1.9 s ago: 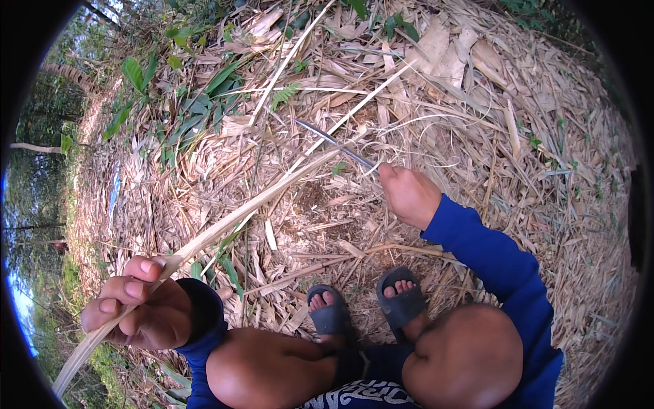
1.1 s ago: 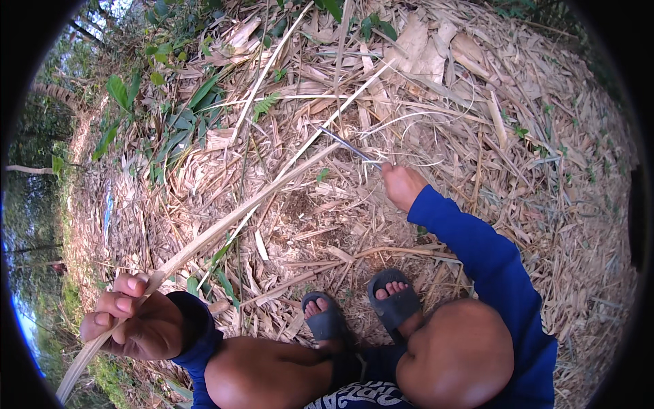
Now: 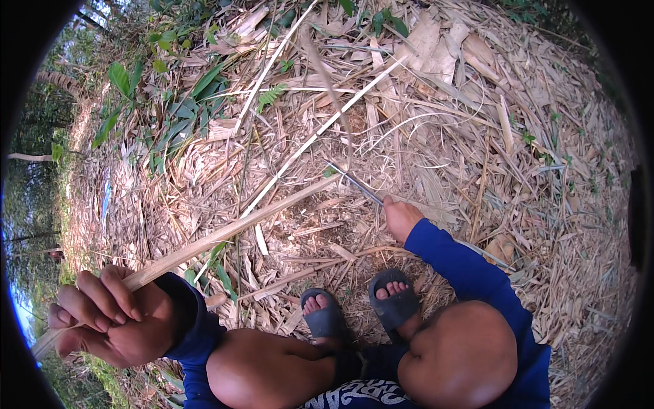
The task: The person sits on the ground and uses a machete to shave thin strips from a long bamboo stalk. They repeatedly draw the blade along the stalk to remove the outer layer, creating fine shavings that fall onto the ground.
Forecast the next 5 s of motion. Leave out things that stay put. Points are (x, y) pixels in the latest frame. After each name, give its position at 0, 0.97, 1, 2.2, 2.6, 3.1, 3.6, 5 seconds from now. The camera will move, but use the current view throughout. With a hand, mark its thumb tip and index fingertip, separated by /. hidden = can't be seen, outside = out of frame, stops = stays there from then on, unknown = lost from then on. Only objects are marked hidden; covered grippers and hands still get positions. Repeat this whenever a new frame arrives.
machete with reddish-brown handle: (368, 192) (333, 225) (336, 224) (336, 228) (302, 248) (314, 242) (338, 231) (365, 217)
long flat bamboo strip: (215, 239) (185, 271) (190, 270) (198, 283) (193, 276) (197, 280) (202, 278) (209, 261)
right hand: (387, 211)/(391, 206) (356, 242)/(363, 239) (356, 244)/(362, 240) (360, 242)/(364, 235) (338, 263)/(342, 255) (350, 252)/(353, 244) (362, 249)/(366, 243) (368, 236)/(369, 239)

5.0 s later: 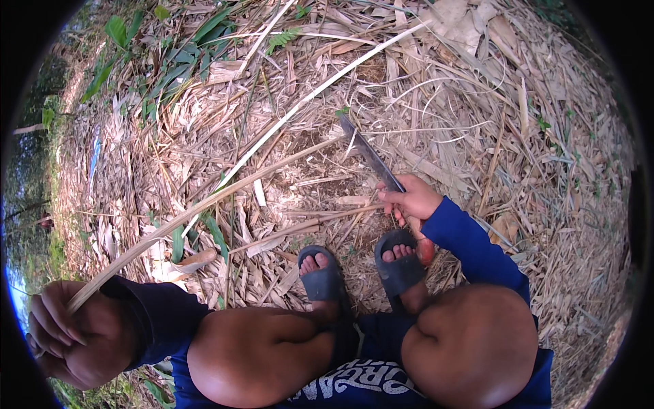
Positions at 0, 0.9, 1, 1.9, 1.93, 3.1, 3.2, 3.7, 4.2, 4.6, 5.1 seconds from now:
machete with reddish-brown handle: (380, 171) (383, 172) (374, 174) (362, 167) (367, 164) (378, 165) (366, 167) (358, 172) (363, 169) (366, 166) (366, 175)
long flat bamboo strip: (204, 203) (211, 208) (195, 224) (78, 346) (81, 347) (73, 337) (76, 339) (78, 336) (75, 316) (88, 317) (94, 311)
right hand: (382, 191)/(381, 195) (402, 204)/(405, 193) (397, 207)/(398, 194) (386, 201)/(387, 187) (389, 199)/(391, 186) (400, 196)/(403, 184) (389, 204)/(392, 191) (383, 206)/(387, 193) (383, 206)/(388, 193) (389, 201)/(394, 188) (386, 209)/(391, 195)

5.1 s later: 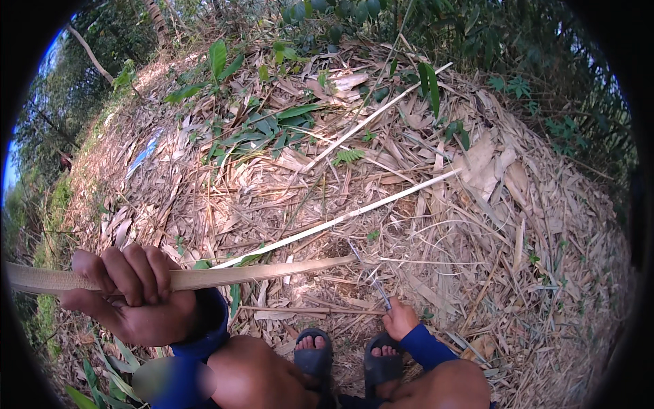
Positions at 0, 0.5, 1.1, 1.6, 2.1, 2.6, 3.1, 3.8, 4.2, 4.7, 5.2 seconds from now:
machete with reddish-brown handle: (377, 285) (378, 284) (432, 237) (462, 195) (501, 162) (514, 121) (380, 212) (353, 292) (349, 299) (352, 294) (417, 254)
long flat bamboo strip: (189, 279) (195, 285) (225, 189) (294, 193) (352, 190) (459, 145) (389, 189) (426, 267) (422, 277) (434, 270) (407, 268)
left hand: (67, 301)/(104, 289) (58, 306)/(88, 296) (169, 212)/(190, 183) (235, 206)/(255, 191) (292, 205)/(328, 203) (339, 230)/(341, 214) (358, 226)/(366, 211) (359, 313)/(360, 314) (358, 319)/(362, 317) (354, 315)/(357, 313) (324, 317)/(319, 320)
right hand: (385, 315)/(391, 305) (388, 314)/(395, 305) (406, 279)/(407, 269) (435, 219)/(429, 212) (469, 159)/(472, 170) (480, 133)/(485, 141) (400, 263)/(407, 258) (379, 319)/(381, 330) (379, 325)/(381, 332) (384, 322)/(386, 330) (431, 283)/(430, 296)

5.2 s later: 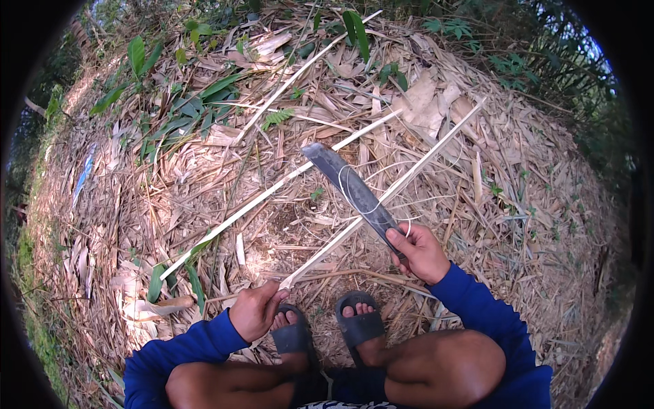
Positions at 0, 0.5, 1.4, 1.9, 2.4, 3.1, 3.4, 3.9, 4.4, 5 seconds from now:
machete with reddish-brown handle: (366, 204) (457, 146) (463, 154) (308, 213) (306, 234) (336, 214) (440, 171) (309, 245) (353, 225) (304, 255)
long flat bamboo strip: (358, 221) (350, 223) (294, 166) (348, 196) (365, 212) (351, 222) (347, 233) (351, 213) (353, 232) (358, 222)
left hand: (283, 293)/(279, 298) (237, 302)/(232, 305) (242, 249)/(246, 245) (313, 234)/(323, 234) (318, 256)/(324, 265) (297, 274)/(308, 262) (251, 299)/(263, 293) (309, 256)/(319, 261) (297, 279)/(310, 274) (311, 269)/(296, 282)
right hand: (388, 233)/(391, 246) (473, 160)/(474, 173) (468, 156)/(460, 175) (347, 243)/(346, 256) (344, 262)/(348, 274) (365, 241)/(368, 257) (450, 187)/(448, 205) (342, 270)/(348, 281) (372, 251)/(373, 267) (342, 278)/(350, 292)

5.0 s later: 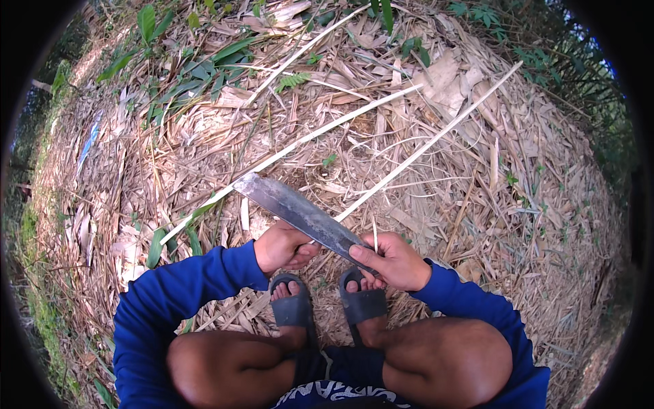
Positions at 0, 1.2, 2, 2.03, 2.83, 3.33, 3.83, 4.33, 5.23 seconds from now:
machete with reddish-brown handle: (312, 222) (326, 222) (324, 192) (331, 186) (343, 192) (401, 161) (405, 164) (468, 136) (436, 142)
long flat bamboo strip: (373, 190) (367, 206) (373, 189) (375, 188) (367, 193) (361, 190) (354, 196) (354, 203) (311, 176)
left hand: (318, 238)/(300, 251) (303, 238)/(321, 255) (324, 226)/(337, 243) (325, 226)/(339, 241) (290, 244)/(308, 260) (263, 261)/(280, 279) (240, 271)/(254, 289) (227, 274)/(240, 291) (260, 235)/(272, 235)
right hand: (351, 250)/(357, 266) (364, 253)/(367, 268) (358, 234)/(362, 250) (361, 230)/(363, 247) (380, 218)/(379, 236) (416, 186)/(415, 206) (431, 175)/(432, 196) (478, 157)/(476, 172) (447, 161)/(444, 180)

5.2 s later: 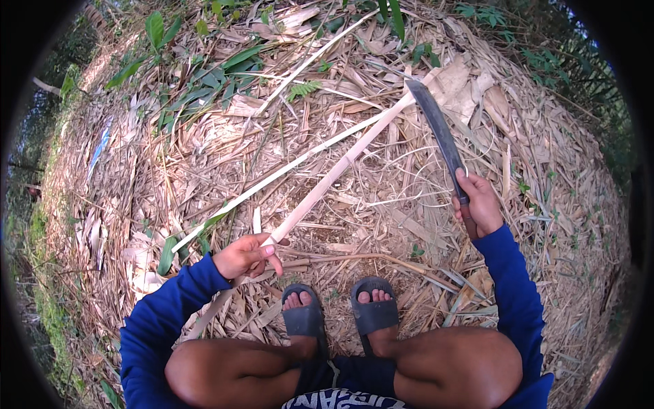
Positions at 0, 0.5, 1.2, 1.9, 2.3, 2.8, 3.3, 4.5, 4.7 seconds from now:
machete with reddish-brown handle: (448, 151) (314, 230) (311, 241) (304, 250) (396, 181) (302, 257) (372, 194) (457, 160) (461, 153)
long flat bamboo strip: (322, 188) (371, 198) (389, 218) (382, 214) (371, 228) (389, 222) (369, 219) (379, 217) (373, 210)
left hand: (272, 248)/(284, 248) (324, 241)/(334, 241) (322, 256)/(328, 266) (323, 257)/(336, 254) (305, 272)/(313, 285) (319, 273)/(333, 258) (305, 266)/(313, 279) (254, 286)/(261, 300) (246, 283)/(252, 296)
right hand: (459, 171)/(456, 190) (354, 257)/(354, 268) (358, 264)/(360, 274) (349, 270)/(349, 276) (413, 207)/(408, 227) (346, 277)/(346, 283) (394, 232)/(389, 247) (469, 186)/(466, 207) (479, 179)/(476, 199)

